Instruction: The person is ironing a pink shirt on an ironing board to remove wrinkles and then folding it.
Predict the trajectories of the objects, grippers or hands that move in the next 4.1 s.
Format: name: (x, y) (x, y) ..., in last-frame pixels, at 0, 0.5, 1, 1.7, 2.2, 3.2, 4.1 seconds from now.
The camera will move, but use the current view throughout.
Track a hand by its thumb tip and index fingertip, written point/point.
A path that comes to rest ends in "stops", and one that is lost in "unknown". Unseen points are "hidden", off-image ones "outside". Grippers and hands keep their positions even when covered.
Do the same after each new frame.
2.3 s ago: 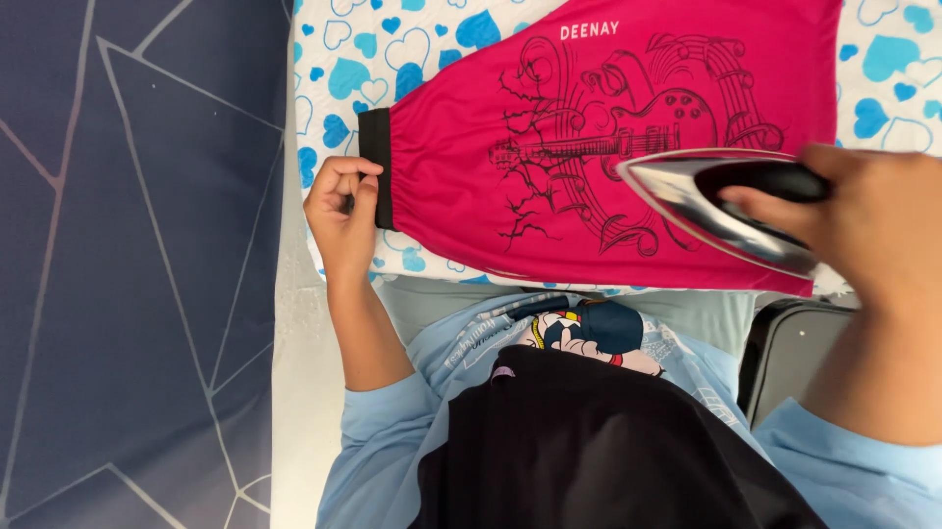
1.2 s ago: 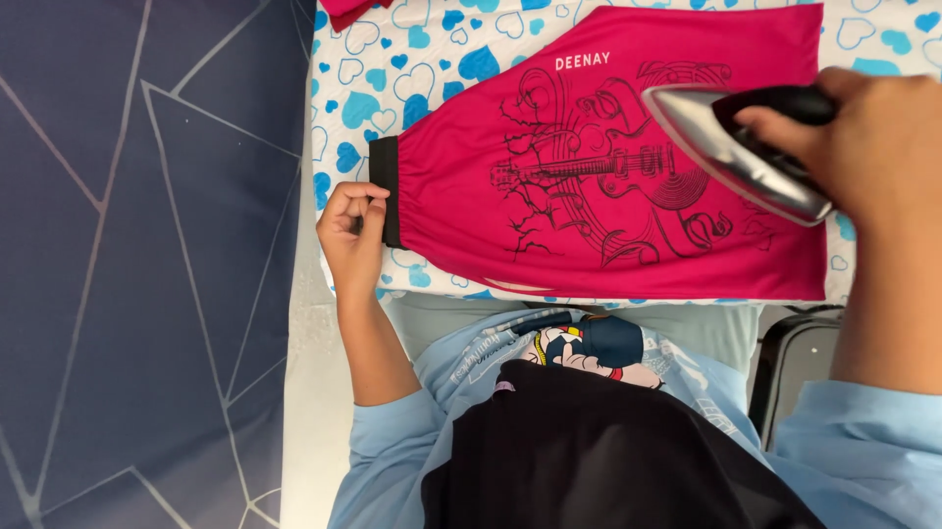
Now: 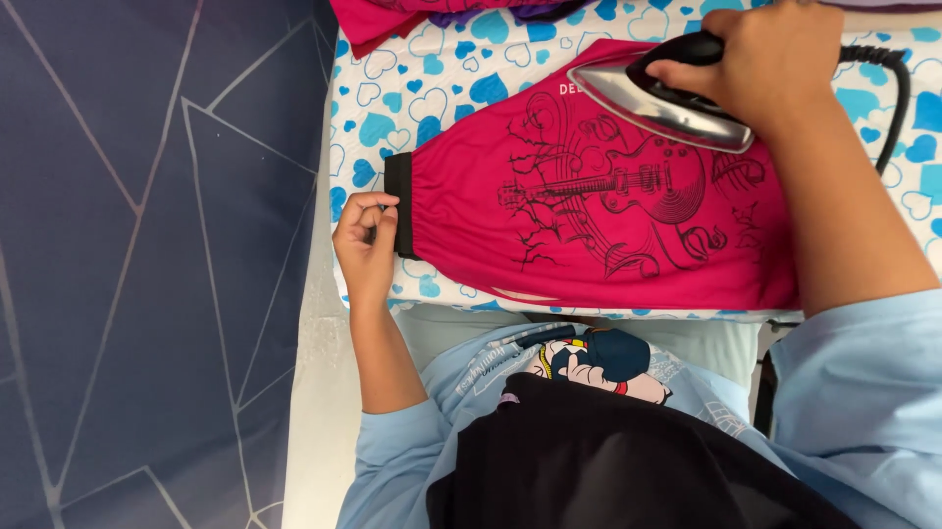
pink guitar-print garment: (615, 184) (618, 206) (613, 184) (616, 210) (619, 177) (618, 188) (612, 183)
black and silver iron: (680, 91) (529, 157) (675, 96) (543, 161) (681, 258) (575, 277) (610, 244)
right hand: (651, 69)/(719, 47) (495, 159)/(550, 122) (640, 73)/(716, 56) (512, 164)/(567, 129) (655, 263)/(711, 243) (538, 293)/(602, 268) (588, 257)/(656, 235)

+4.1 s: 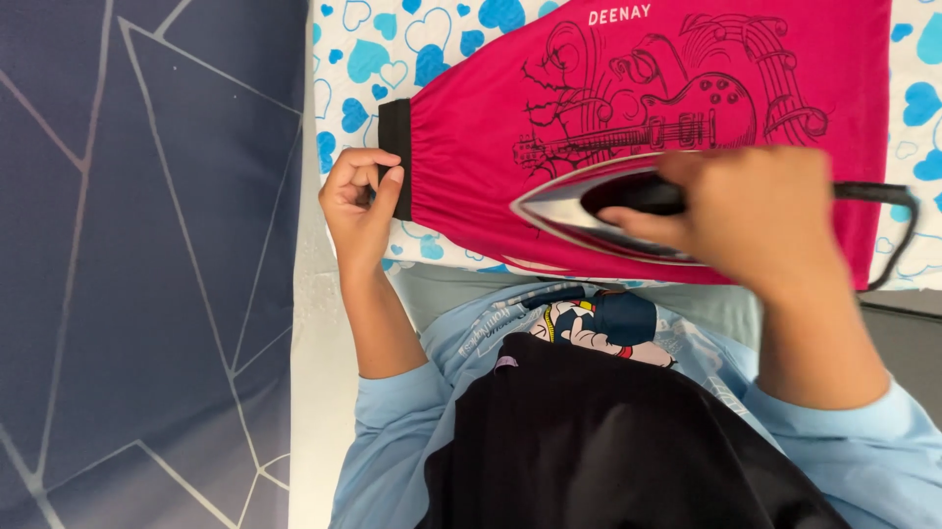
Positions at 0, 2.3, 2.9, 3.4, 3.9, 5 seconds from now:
pink guitar-print garment: (648, 132) (680, 141) (678, 151) (676, 152) (767, 298) (652, 136)
black and silver iron: (640, 209) outside outside stops
left hand: (396, 165)/(396, 164) (452, 199)/(451, 193) (526, 271)/(543, 269) (476, 254)/(493, 230) (349, 272)/(386, 203) (606, 98)/(612, 16)
right hand: (611, 219)/(691, 195) outside (877, 279)/(867, 272) (835, 284)/(851, 270) outside (651, 181)/(687, 98)

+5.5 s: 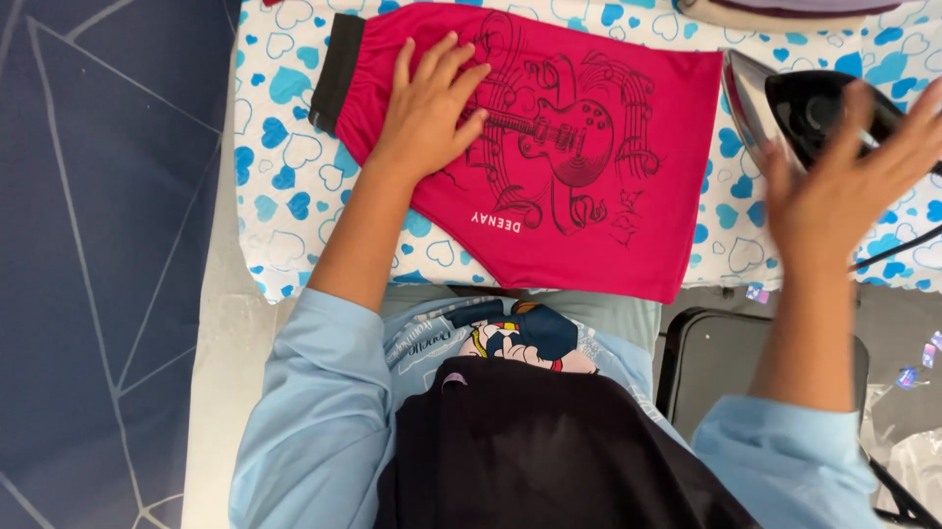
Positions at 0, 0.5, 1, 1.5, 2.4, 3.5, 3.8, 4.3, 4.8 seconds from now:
pink guitar-print garment: (530, 147) (539, 150) (526, 143) (518, 143) (501, 146) (481, 175) (480, 166) (490, 152) (488, 158)
black and silver iron: (817, 118) (781, 178) (614, 244) (498, 188) (594, 223) (509, 101) (478, 79) (689, 96) (522, 58)
left hand: (482, 107)/(487, 63) (329, 138)/(308, 116) (341, 133)/(317, 109) (346, 131)/(325, 110) (269, 90)/(281, 102) (300, 105)/(297, 130) (300, 104)/(294, 132) (312, 105)/(304, 134) (306, 104)/(301, 126)
right hand: (762, 136)/(844, 86) (808, 160)/(851, 189) (605, 244)/(664, 245) (463, 191)/(536, 180) (585, 222)/(655, 229) (494, 67)/(554, 59) (464, 47)/(527, 40) (686, 61)/(755, 72) (502, 28)/(559, 9)

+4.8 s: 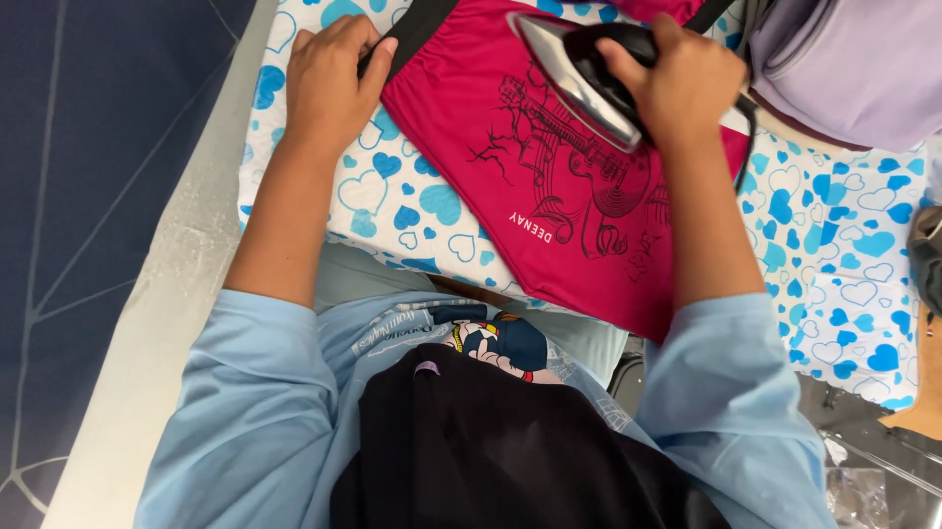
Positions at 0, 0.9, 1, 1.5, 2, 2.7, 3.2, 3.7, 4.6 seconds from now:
pink guitar-print garment: (559, 162) (577, 168) (579, 168) (582, 172) (572, 175) (559, 149) (559, 147) (562, 141) (529, 172)
black and silver iron: (601, 76) (745, 197) (763, 207) (800, 222) (800, 222) (800, 222) (800, 222) (800, 222) (750, 256)
left hand: (388, 39)/(371, 60) (385, 44)/(379, 47) (387, 42)/(382, 45) (320, 82)/(321, 74) (493, 267)/(496, 258) (497, 190)/(478, 194) (528, 181)/(510, 181) (581, 229)/(600, 183) (402, 222)/(405, 214)
right hand: (602, 41)/(657, 44) (771, 161)/(811, 192) (794, 172)/(834, 209) (642, 342)/(672, 294) (670, 319)/(667, 306) (687, 226)/(694, 230) (688, 221)/(700, 222) (594, 221)/(611, 178) (794, 244)/(783, 245)

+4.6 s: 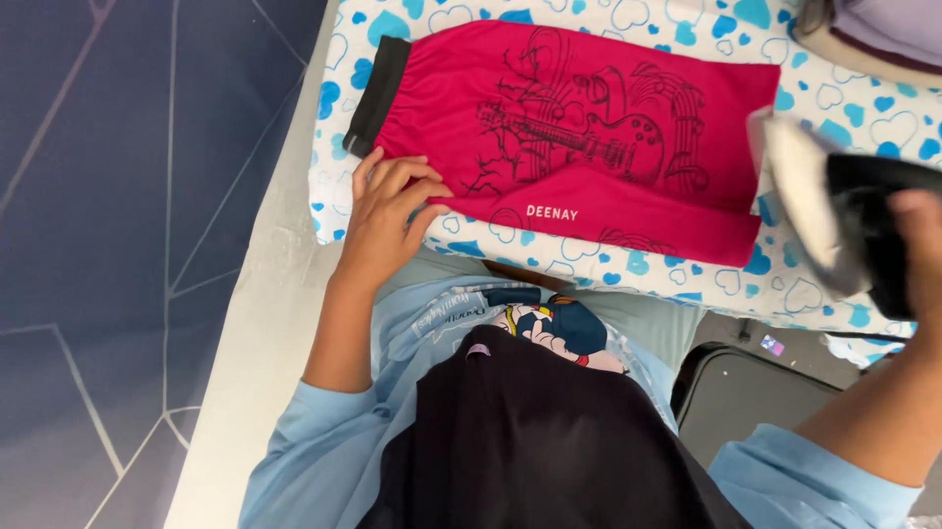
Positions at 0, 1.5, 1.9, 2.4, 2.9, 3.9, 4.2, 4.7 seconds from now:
pink guitar-print garment: (567, 144) (551, 119) (559, 118) (545, 147) (550, 153) (561, 133) stops
black and silver iron: (846, 217) (567, 191) (485, 152) (609, 109) (516, 93) (571, 65) (732, 99) (731, 144)
left hand: (447, 204)/(449, 197) (355, 111)/(344, 122) (369, 96)/(353, 114) (375, 41)/(365, 59) (374, 42)/(365, 59) (378, 46)/(374, 58) (378, 47)/(375, 59) (376, 47)/(375, 66)
right hand: (906, 198)/(894, 201) (557, 186)/(630, 183) (459, 136)/(531, 112) (612, 96)/(678, 76) (503, 76)/(568, 47) (563, 40)/(638, 27) (742, 60)/(816, 73) (733, 120)/(805, 115)

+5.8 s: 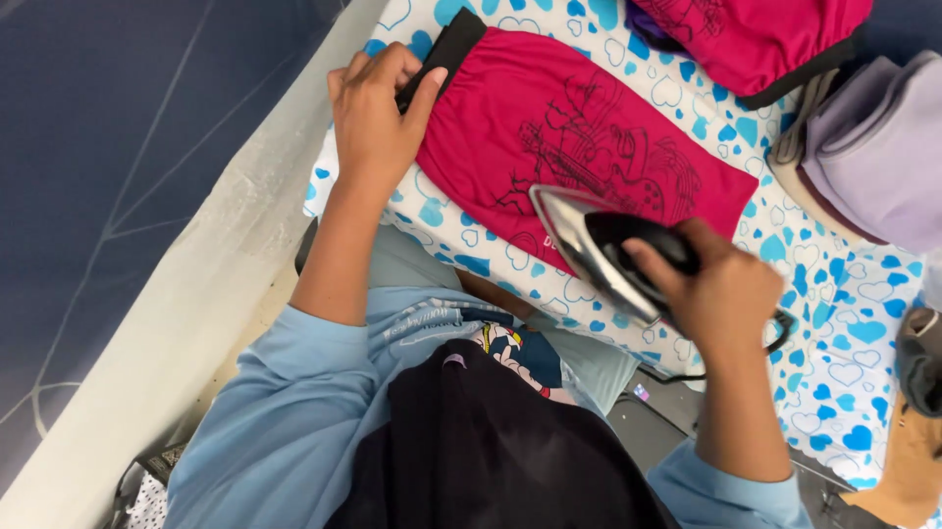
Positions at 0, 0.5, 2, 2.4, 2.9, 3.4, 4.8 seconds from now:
pink guitar-print garment: (574, 159) (596, 160) (593, 181) (593, 183) (581, 207) (580, 182) (612, 213)
black and silver iron: (618, 257) (538, 174) (698, 308) (716, 255) (549, 170) (658, 184) (818, 295)
left hand: (440, 72)/(418, 87) (431, 72)/(413, 92) (426, 70)/(419, 70) (428, 74)/(421, 75) (416, 74)/(413, 69) (419, 72)/(414, 71) (573, 201)/(606, 186)
right hand: (633, 246)/(674, 239) (539, 147)/(594, 142) (708, 300)/(750, 328) (729, 232)/(768, 247) (555, 158)/(604, 149) (671, 152)/(716, 181) (727, 260)/(729, 268)

